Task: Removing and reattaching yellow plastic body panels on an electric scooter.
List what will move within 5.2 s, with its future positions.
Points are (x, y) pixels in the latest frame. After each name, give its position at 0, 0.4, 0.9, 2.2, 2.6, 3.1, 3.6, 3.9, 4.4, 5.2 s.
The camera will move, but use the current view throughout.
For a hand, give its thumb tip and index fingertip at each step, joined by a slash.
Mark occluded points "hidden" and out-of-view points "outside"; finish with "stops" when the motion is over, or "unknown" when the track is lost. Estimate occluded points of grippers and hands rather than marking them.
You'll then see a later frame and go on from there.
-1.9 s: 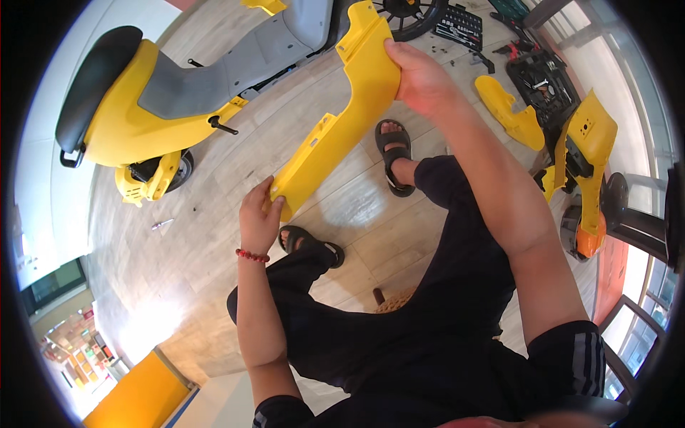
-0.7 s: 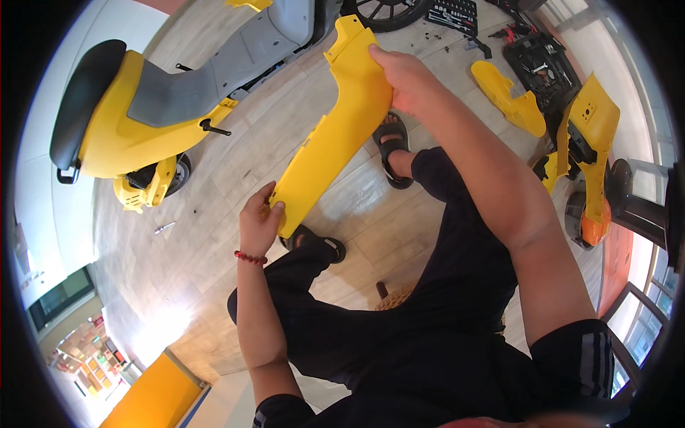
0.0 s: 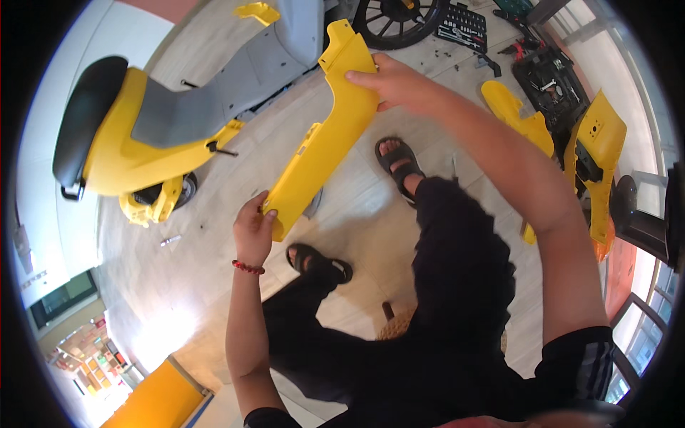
long yellow plastic side panel: (331, 142) (319, 90) (302, 82) (313, 111) (296, 105) (296, 99) (297, 93) (297, 95) (293, 97) (292, 98)
left hand: (273, 210)/(267, 191) (262, 141)/(259, 125) (253, 130)/(245, 120) (258, 151)/(253, 140) (251, 141)/(245, 130) (249, 138)/(242, 127) (250, 134)/(242, 127) (249, 136)/(238, 129) (243, 140)/(227, 137) (244, 139)/(231, 137)
right hand: (348, 77)/(355, 70) (345, 45)/(350, 38) (328, 43)/(337, 32) (349, 71)/(346, 71) (333, 61)/(338, 54) (337, 56)/(343, 50) (341, 42)/(347, 39) (338, 44)/(345, 39) (342, 42)/(348, 40) (329, 47)/(342, 42)

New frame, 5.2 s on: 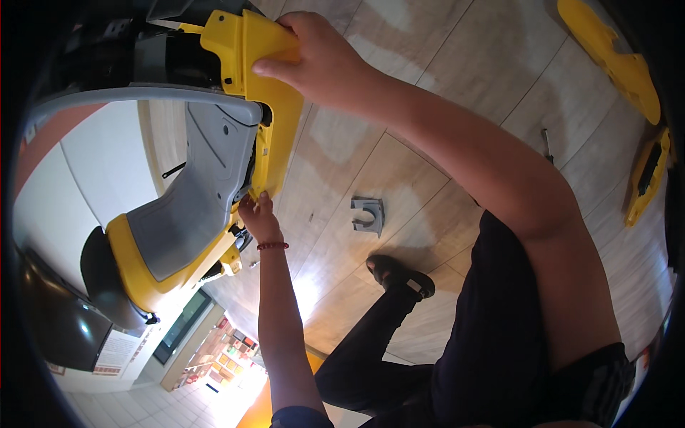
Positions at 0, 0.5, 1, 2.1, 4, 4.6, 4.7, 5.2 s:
long yellow plastic side panel: (278, 139) (279, 138) (288, 126) (273, 164) (287, 168) stops
left hand: (262, 194)/(249, 194) (262, 194)/(248, 194) (271, 189)/(256, 188) (259, 203)/(246, 201) (246, 218)/(235, 209) (235, 216)/(226, 210) (236, 217)/(227, 211) (248, 221)/(236, 213)
right hand: (258, 68)/(278, 35) (257, 68)/(277, 42) (280, 49)/(287, 24) (283, 74)/(281, 42) (304, 65)/(315, 56) (295, 85)/(315, 79) (298, 83)/(316, 76) (328, 79)/(321, 64)

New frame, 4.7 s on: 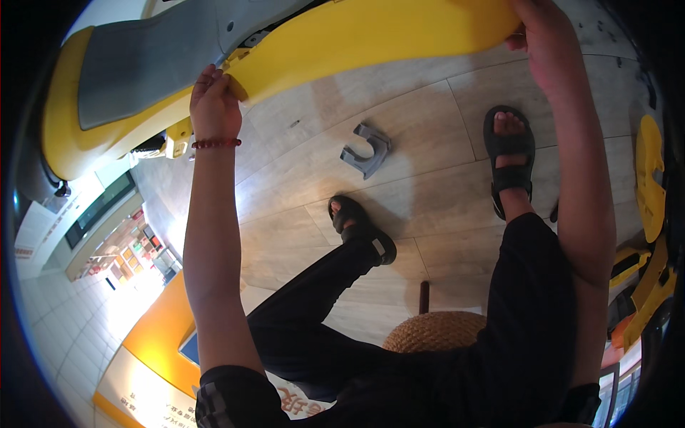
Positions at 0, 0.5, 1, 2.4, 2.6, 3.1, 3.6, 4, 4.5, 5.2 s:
long yellow plastic side panel: (359, 34) (357, 39) (359, 17) outside (374, 1) outside outside outside outside (335, 16)
left hand: (222, 76)/(215, 65) (234, 87)/(225, 71) (238, 85)/(227, 69) (298, 2)/outside outside outside (299, 26)/outside (285, 38)/outside (243, 73)/(243, 72) (242, 67)/(245, 60)

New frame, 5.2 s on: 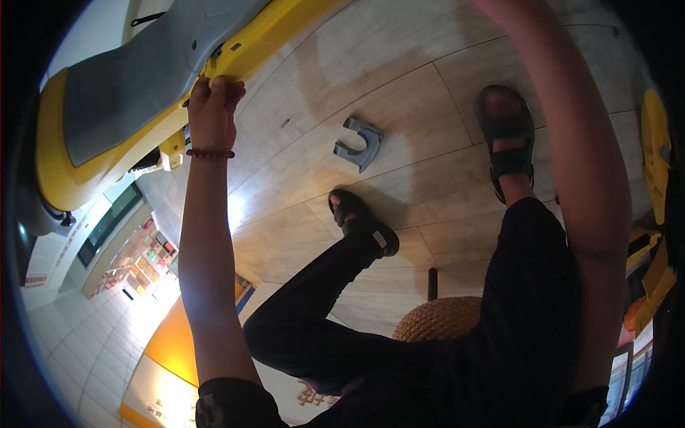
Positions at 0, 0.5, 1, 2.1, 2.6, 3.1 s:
long yellow plastic side panel: (294, 16) (295, 20) (282, 25) (258, 46) (243, 57) (246, 67)
left hand: (217, 80)/(220, 71) (217, 80)/(220, 72) (219, 86)/(219, 76) (233, 75)/(232, 66) stops

